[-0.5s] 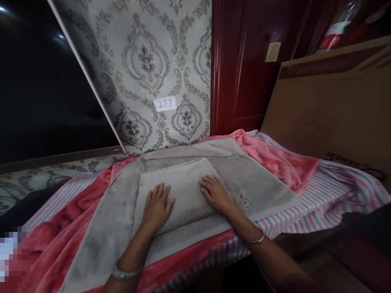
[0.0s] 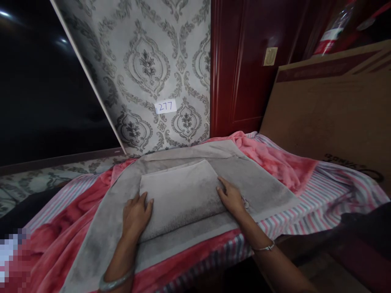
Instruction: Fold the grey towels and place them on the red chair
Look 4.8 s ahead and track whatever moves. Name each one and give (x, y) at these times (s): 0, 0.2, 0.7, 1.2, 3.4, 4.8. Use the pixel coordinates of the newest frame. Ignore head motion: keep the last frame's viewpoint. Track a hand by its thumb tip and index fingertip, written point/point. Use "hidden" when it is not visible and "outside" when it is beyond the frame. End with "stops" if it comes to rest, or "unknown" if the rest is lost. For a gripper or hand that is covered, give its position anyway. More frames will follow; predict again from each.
folded fluffy grey towel: (181, 198) (181, 198) (181, 198) (181, 197) (200, 241) outside
left hand: (149, 199)/(145, 194) (147, 200)/(142, 194) (146, 200)/(143, 194) (189, 224)/(193, 205) (137, 274)/(165, 247) (275, 156)/(262, 143)
right hand: (218, 188)/(217, 178) (218, 186)/(219, 178) (220, 186)/(220, 174) (221, 185)/(220, 173) (218, 203)/(212, 188) unknown

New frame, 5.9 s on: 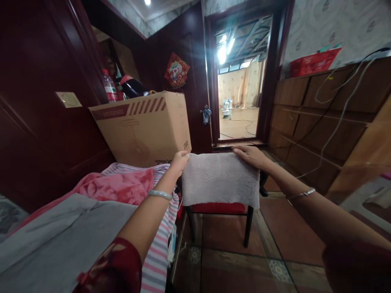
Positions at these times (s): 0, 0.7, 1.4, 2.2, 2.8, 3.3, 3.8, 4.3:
large flat grey towel: (64, 236) (64, 236) (64, 236) (64, 236) (64, 236) outside outside outside
left hand: (192, 156)/(190, 153) (192, 170)/(189, 158) (89, 275)/(99, 257) unknown
right hand: (232, 151)/(229, 151) (222, 167)/(219, 153) (194, 175)/(194, 160) (87, 283)/(84, 267) (97, 285)/(99, 266) (95, 286)/(97, 268) (95, 285)/(97, 268) (93, 284)/(93, 269)

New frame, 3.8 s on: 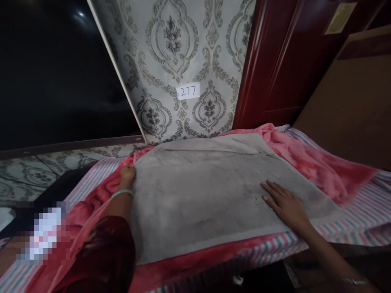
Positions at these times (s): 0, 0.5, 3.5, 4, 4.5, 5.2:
large flat grey towel: (207, 191) (205, 189) (213, 202) (216, 192) (206, 182) (203, 179)
right hand: (263, 196)/(260, 185) (264, 194)/(260, 184) (275, 169)/(271, 161) (270, 151)/(269, 153) unknown

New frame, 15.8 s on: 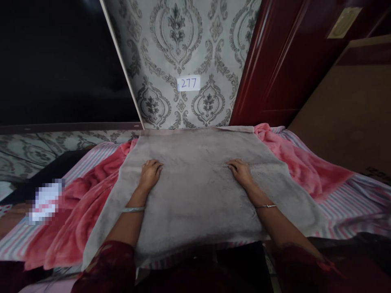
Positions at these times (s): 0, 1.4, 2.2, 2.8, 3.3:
large flat grey towel: (195, 186) (195, 183) (198, 181) (198, 184) (198, 195)
left hand: (160, 168)/(163, 166) (157, 164)/(158, 164) (151, 164)/(150, 165) (137, 173)/(136, 174) (134, 196)/(132, 197)
right hand: (229, 165)/(225, 165) (250, 165)/(245, 162) (255, 163)/(251, 159) (271, 175)/(267, 172) (276, 194)/(271, 187)

